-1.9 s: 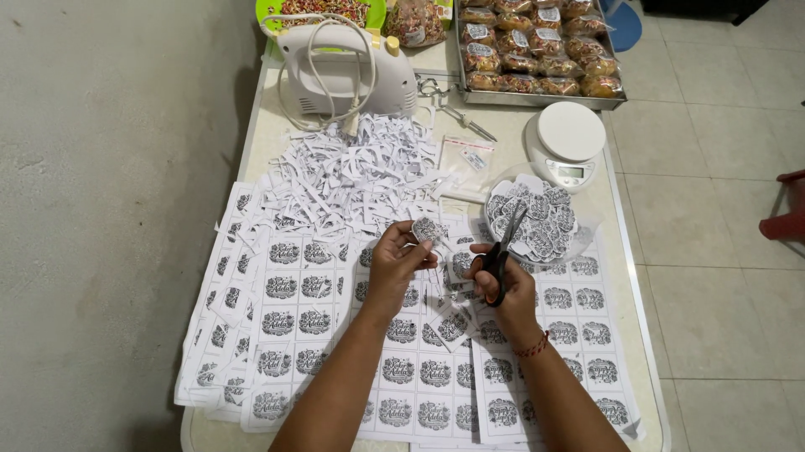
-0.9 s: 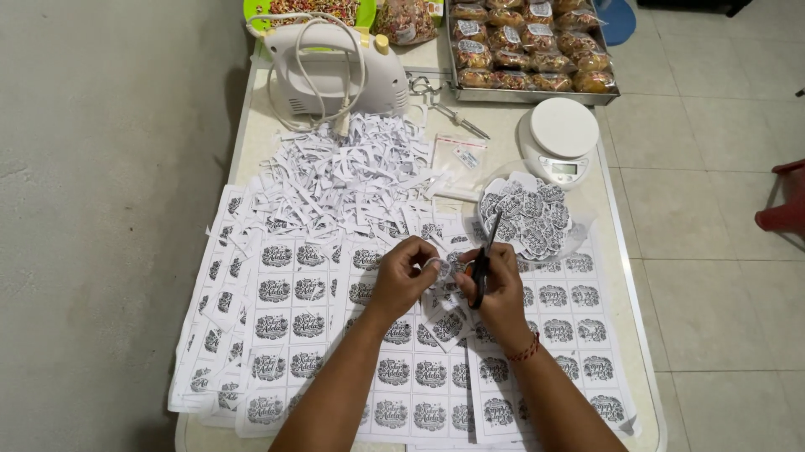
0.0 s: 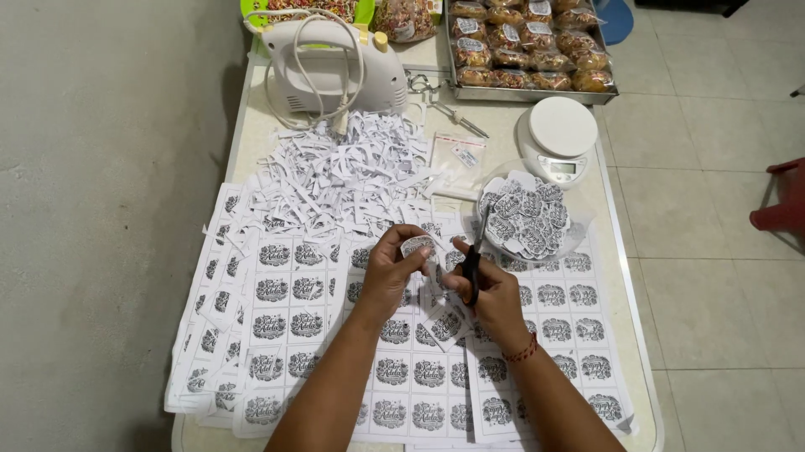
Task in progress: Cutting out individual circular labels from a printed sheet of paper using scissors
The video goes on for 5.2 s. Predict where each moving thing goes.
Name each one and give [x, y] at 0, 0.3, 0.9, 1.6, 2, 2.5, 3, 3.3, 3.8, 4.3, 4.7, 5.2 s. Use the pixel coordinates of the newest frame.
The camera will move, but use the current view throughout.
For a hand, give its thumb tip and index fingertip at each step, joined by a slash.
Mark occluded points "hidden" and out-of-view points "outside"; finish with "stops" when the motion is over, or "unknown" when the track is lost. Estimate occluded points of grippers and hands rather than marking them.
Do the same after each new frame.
black scissors with orange-lined handles: [474, 256] [446, 278] [447, 280] [448, 282] [448, 282] [448, 280] [447, 280] [446, 280] [447, 279] [471, 267] [480, 266] [529, 258]
rounded trimmed paper label: [416, 246] [421, 249] [421, 251] [420, 250] [422, 251] [419, 250] [417, 248] [416, 245] [415, 244] [421, 242] [447, 263] hidden
left hand: [429, 249]/[423, 237] [428, 250]/[422, 248] [429, 251]/[419, 248] [428, 251]/[414, 239] [432, 252]/[419, 238] [430, 251]/[421, 239] [429, 250]/[422, 239] [425, 250]/[422, 238] [422, 252]/[421, 238] [411, 239]/[422, 232] [437, 250]/[449, 233] [443, 265]/[436, 235]
right hand: [445, 282]/[450, 257] [433, 307]/[428, 301] [439, 311]/[436, 307] [440, 311]/[435, 306] [442, 309]/[436, 308] [440, 309]/[439, 309] [437, 306]/[437, 308] [435, 309]/[437, 309] [435, 308]/[442, 310] [452, 294]/[452, 299] [451, 286]/[448, 264] [545, 252]/[519, 220]

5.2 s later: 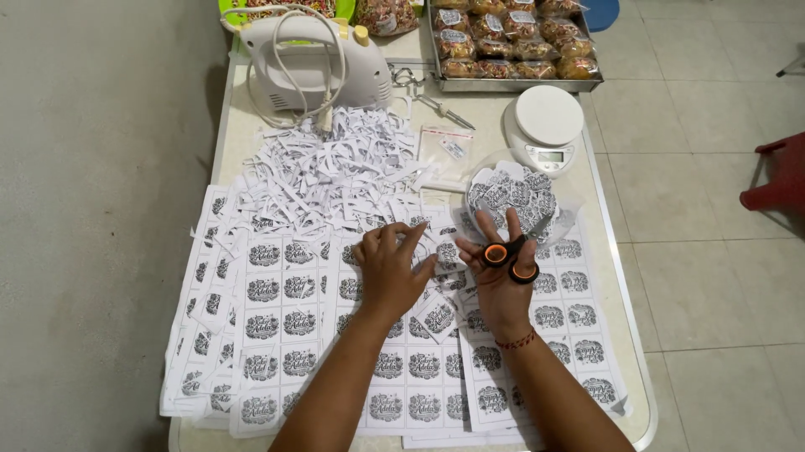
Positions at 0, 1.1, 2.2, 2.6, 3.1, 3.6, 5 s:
black scissors with orange-lined handles: [517, 246] [490, 244] [461, 252] [459, 258] [468, 256] [468, 259] [434, 279]
rounded trimmed paper label: hidden [460, 227] [495, 216] stops
square printed paper label: hidden [437, 249] [425, 240] [423, 239] [415, 253] [408, 244] [394, 241]
left hand: [432, 258]/[424, 227] [435, 265]/[425, 237] [422, 242]/[424, 226] [418, 242]/[396, 208] [415, 248]/[405, 210] [417, 240]/[416, 235] [414, 251]/[411, 247]
right hand: [533, 239]/[507, 209] [470, 242]/[466, 223] [441, 262]/[442, 239] [437, 274]/[430, 252] [452, 269]/[434, 246] [452, 270]/[432, 244] [422, 305]/[416, 296]

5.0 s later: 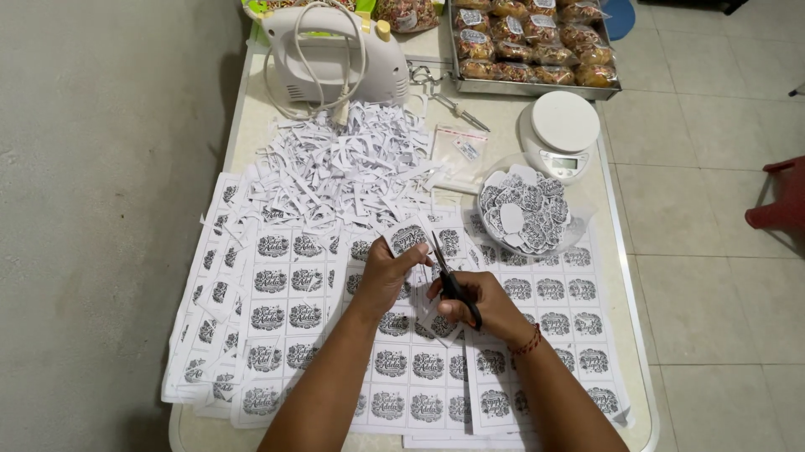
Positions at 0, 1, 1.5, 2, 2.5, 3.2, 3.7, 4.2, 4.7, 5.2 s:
black scissors with orange-lined handles: [448, 279] [449, 279] [447, 280] [446, 278] [449, 274] [470, 261] [490, 255] [495, 255] [487, 255] [458, 274]
square printed paper label: [407, 239] [410, 243] [405, 242] [411, 245] [419, 249] [413, 241] [437, 248] [445, 260] [420, 250] [415, 240]
left hand: [427, 249]/[424, 245] [421, 255]/[419, 246] [417, 243]/[417, 239] [424, 248]/[426, 245] [433, 249]/[432, 250] [420, 234]/[424, 235] [445, 254]/[439, 241] [456, 263]/[446, 256] [431, 256]/[430, 239] [427, 248]/[421, 234]
right hand: [435, 304]/[428, 295] [435, 307]/[443, 311] [435, 305]/[441, 310] [433, 305]/[437, 306] [435, 300]/[440, 305] [443, 278]/[444, 276] [453, 271]/[460, 256] [459, 265]/[468, 249] [461, 265]/[458, 258] [438, 295]/[437, 292]

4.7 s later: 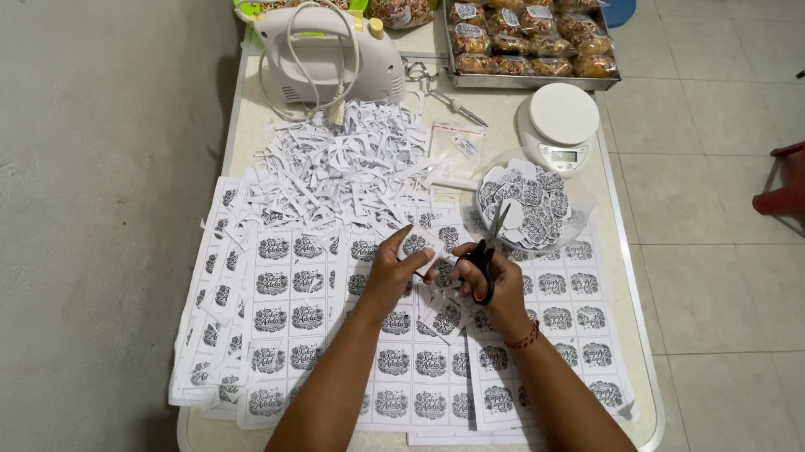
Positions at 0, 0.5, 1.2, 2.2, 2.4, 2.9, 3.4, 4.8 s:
black scissors with orange-lined handles: [485, 251] [457, 271] [454, 275] stops
left hand: [430, 254]/[429, 236] [426, 245]/[419, 231] [441, 250]/[435, 242] [437, 250]/[431, 248] [436, 250]/[432, 245] [435, 250]/[435, 242] [435, 251]/[435, 244] [440, 252]/[438, 252]
right hand: [460, 262]/[457, 254] [437, 292]/[437, 289] [437, 297]/[440, 304] stops

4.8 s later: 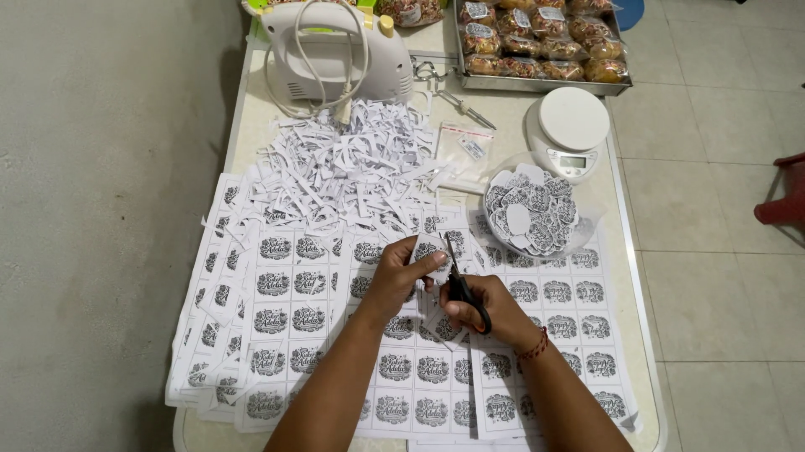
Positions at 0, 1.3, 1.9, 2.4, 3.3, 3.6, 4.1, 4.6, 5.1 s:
left hand: [445, 256]/[443, 255] [442, 251]/[443, 246] [449, 256]/[446, 259] [449, 259]/[446, 261] [441, 256]/[439, 252] [440, 257]/[440, 250] [438, 251]/[439, 242] [430, 241]/[428, 246] [432, 245]/[430, 252]

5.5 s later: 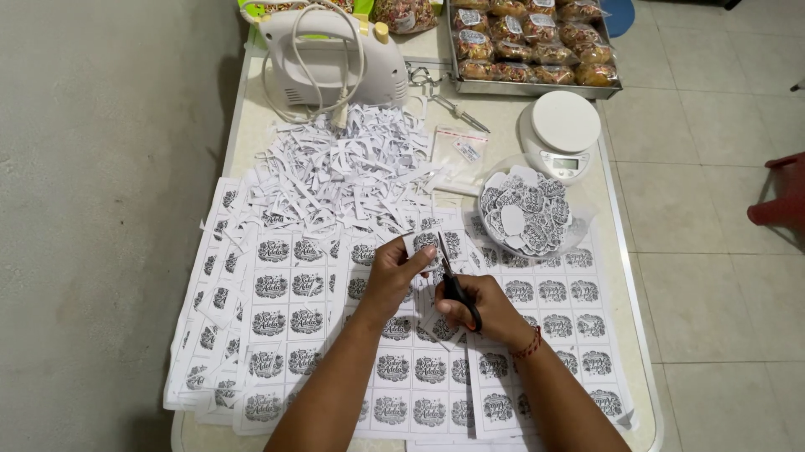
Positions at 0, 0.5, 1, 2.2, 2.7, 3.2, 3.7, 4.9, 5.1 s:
left hand: [432, 250]/[430, 254] [441, 253]/[439, 259] [442, 255]/[439, 262] [433, 252]/[432, 248] [431, 248]/[429, 245] [423, 240]/[421, 240] [423, 245]/[423, 248] [432, 254]/[426, 257] [429, 251]/[425, 255]

